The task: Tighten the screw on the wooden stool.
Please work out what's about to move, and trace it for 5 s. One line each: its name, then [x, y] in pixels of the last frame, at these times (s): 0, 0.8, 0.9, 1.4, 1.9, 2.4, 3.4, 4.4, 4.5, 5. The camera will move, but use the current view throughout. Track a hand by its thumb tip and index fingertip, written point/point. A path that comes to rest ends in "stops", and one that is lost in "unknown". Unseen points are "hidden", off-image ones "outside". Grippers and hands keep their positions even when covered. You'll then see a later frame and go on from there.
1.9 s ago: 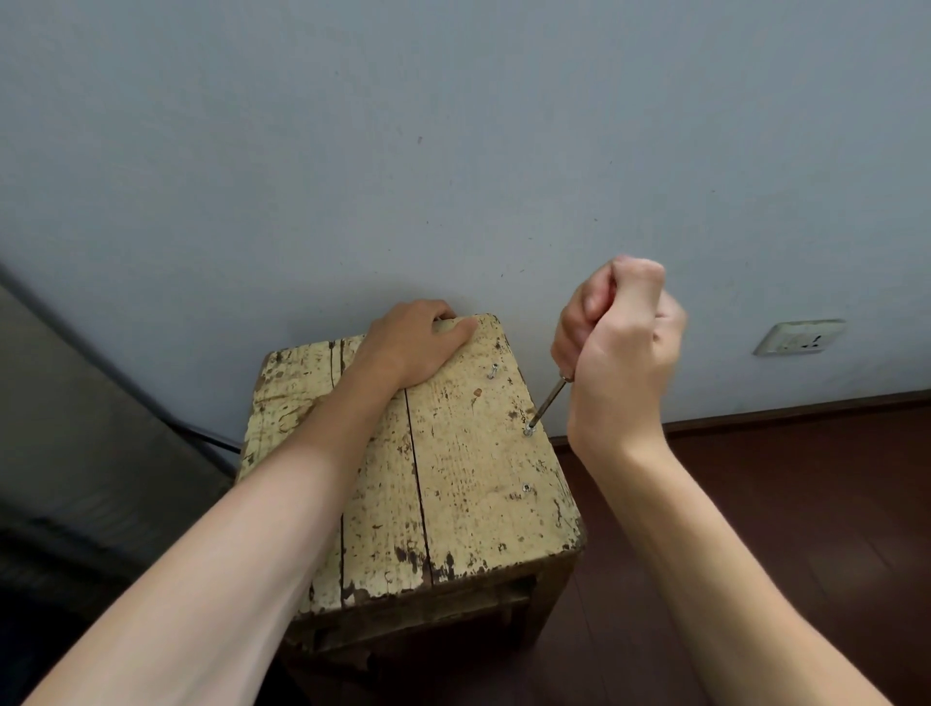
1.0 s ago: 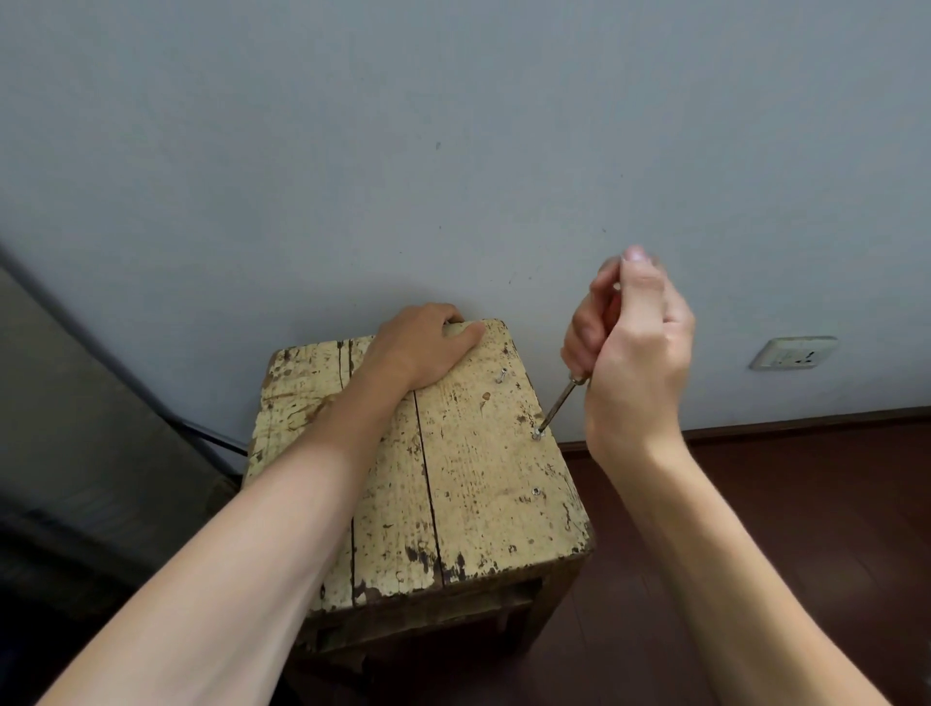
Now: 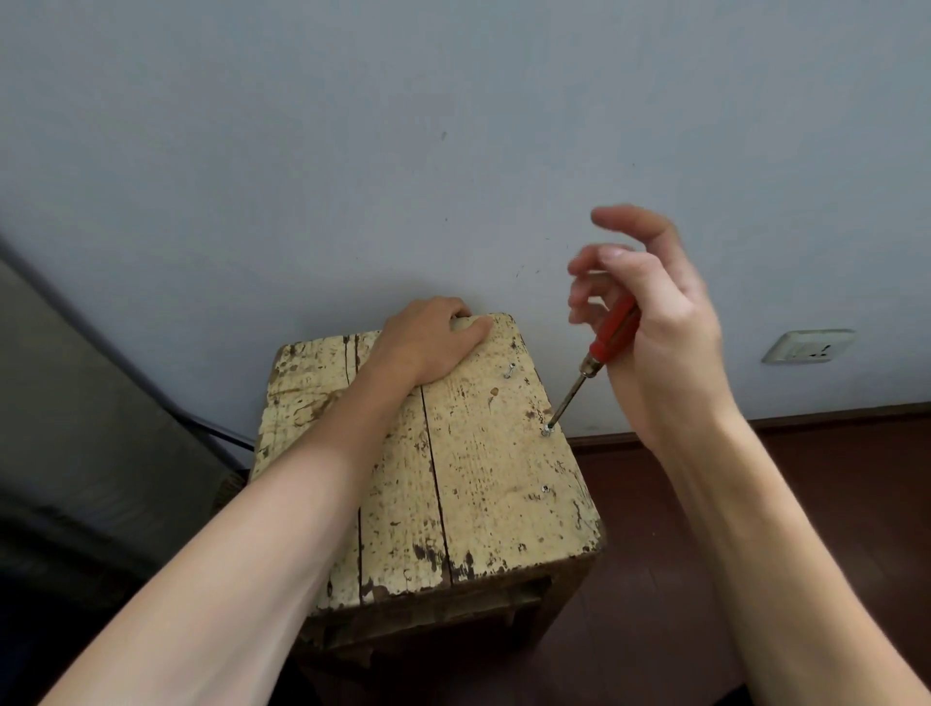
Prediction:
right hand: [609, 258]/[588, 235] [590, 249]/[586, 300] [579, 267]/[547, 292] [638, 258]/[634, 322] [566, 259]/[587, 334] [612, 247]/[628, 323] [587, 253]/[570, 292] [560, 277]/[564, 344] [563, 271]/[612, 332] [575, 268]/[563, 278]

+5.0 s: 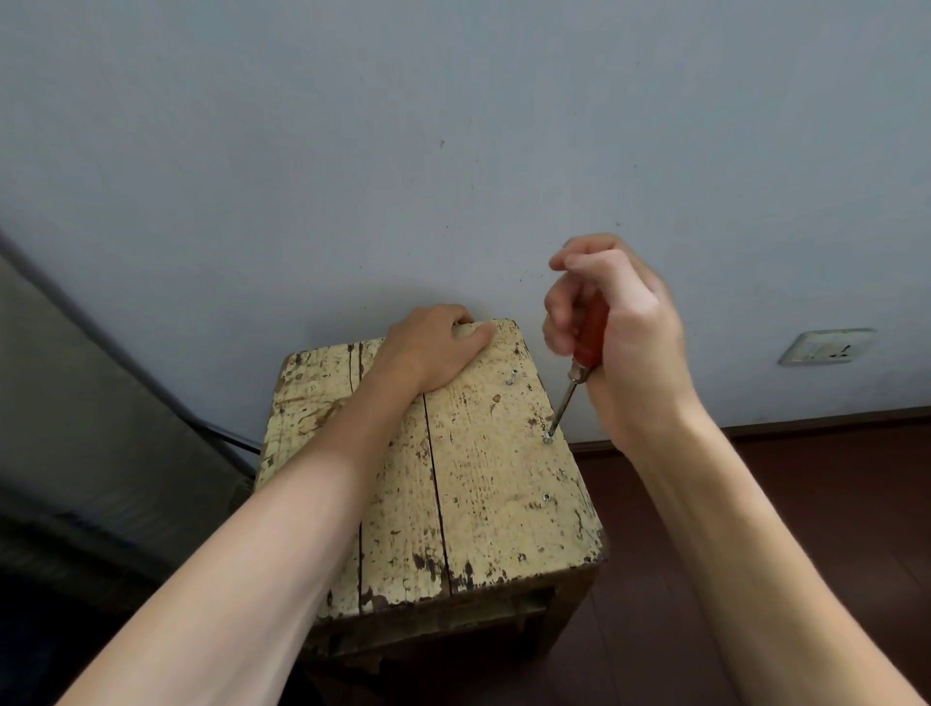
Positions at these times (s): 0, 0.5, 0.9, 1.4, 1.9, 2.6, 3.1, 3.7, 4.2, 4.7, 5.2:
right hand: [570, 274]/[558, 285] [583, 273]/[614, 330] [552, 281]/[519, 265] [601, 275]/[635, 330] [541, 279]/[499, 319] [562, 257]/[528, 290] [608, 259]/[636, 329] [566, 267]/[614, 335] [556, 265]/[568, 331] [597, 274]/[639, 326] [545, 298]/[602, 354]

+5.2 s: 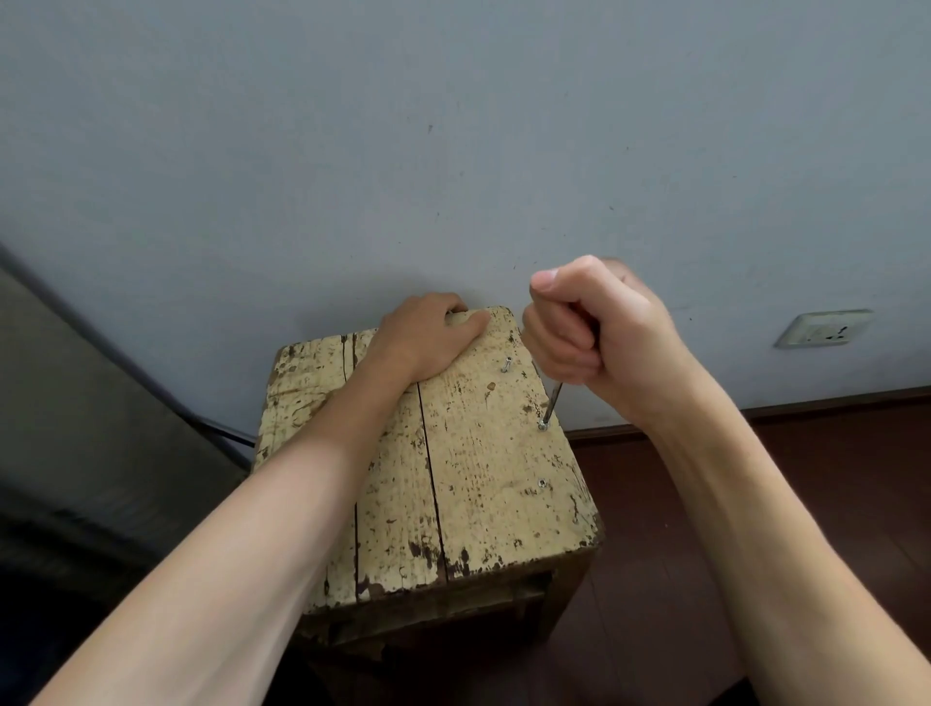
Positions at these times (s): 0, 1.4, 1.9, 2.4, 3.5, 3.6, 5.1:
right hand: [535, 282]/[593, 337] [550, 279]/[603, 333] [595, 258]/[622, 317] [571, 266]/[616, 313] [579, 247]/[598, 306] [560, 255]/[553, 292] [560, 245]/[570, 294]

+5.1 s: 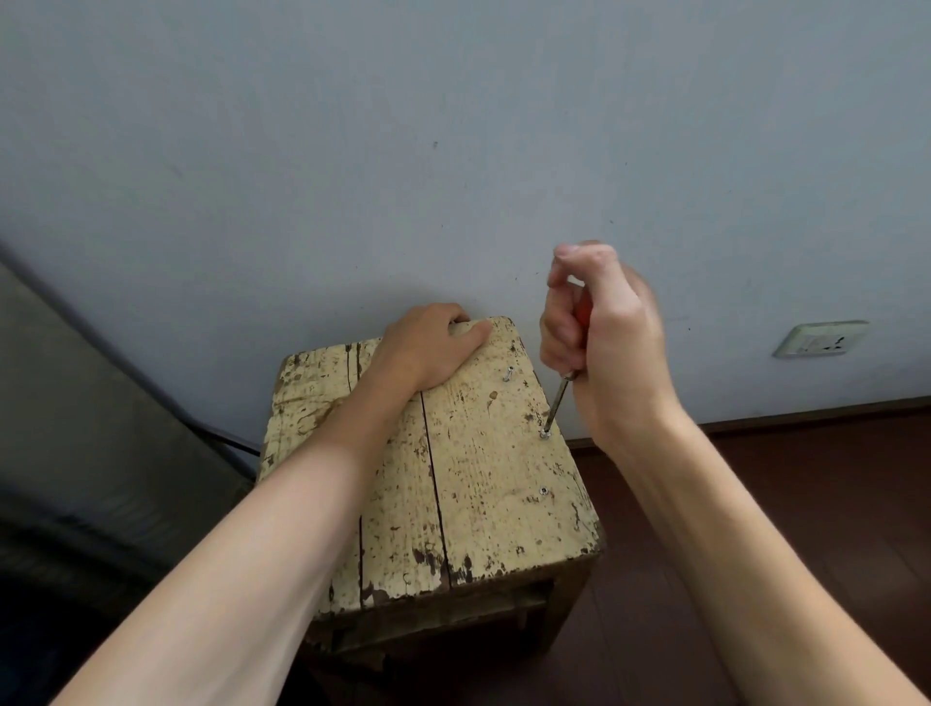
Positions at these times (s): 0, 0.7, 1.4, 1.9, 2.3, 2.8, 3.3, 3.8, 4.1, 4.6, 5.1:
right hand: [561, 259]/[571, 305] [577, 265]/[613, 322] [560, 250]/[602, 324] [553, 264]/[518, 225] [569, 244]/[586, 325] [536, 268]/[491, 295] [574, 248]/[554, 270] [576, 248]/[614, 321] [554, 260]/[544, 251] [571, 251]/[611, 315] [540, 294]/[563, 353]

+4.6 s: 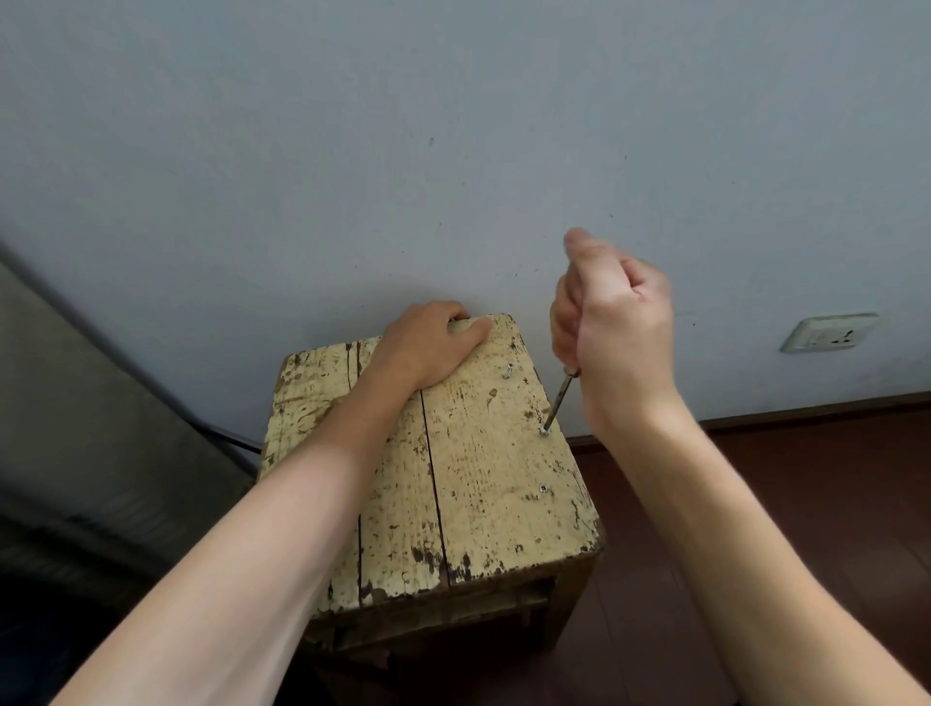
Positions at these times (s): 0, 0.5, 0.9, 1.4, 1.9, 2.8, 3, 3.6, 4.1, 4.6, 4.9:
right hand: [568, 246]/[607, 310] [535, 290]/[558, 350] [585, 258]/[624, 313] [546, 304]/[567, 344] [540, 274]/[508, 259] [528, 284]/[581, 354] [572, 268]/[609, 327] [554, 260]/[601, 322] [543, 267]/[514, 209] [592, 242]/[566, 314] [551, 261]/[513, 238]

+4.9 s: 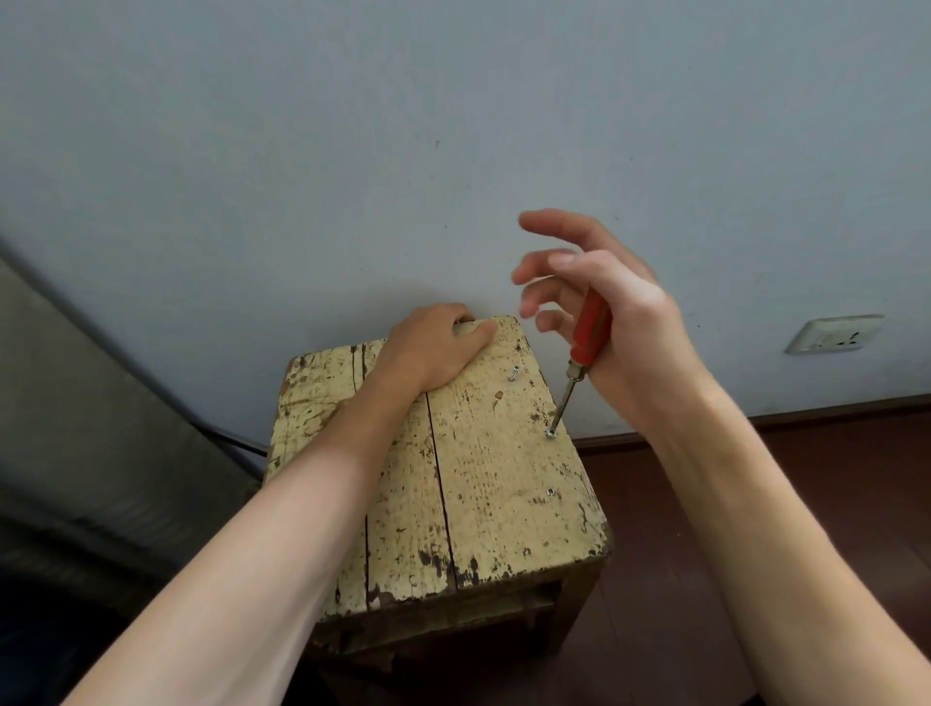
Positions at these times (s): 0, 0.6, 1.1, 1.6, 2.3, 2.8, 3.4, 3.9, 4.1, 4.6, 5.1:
right hand: [559, 264]/[521, 241] [601, 249]/[639, 324] [529, 280]/[486, 310] [548, 257]/[525, 266] [581, 257]/[608, 306] [521, 273]/[592, 331] [539, 278]/[491, 272] [585, 261]/[601, 323] [532, 283]/[498, 263] [595, 256]/[627, 325] [539, 268]/[534, 338]

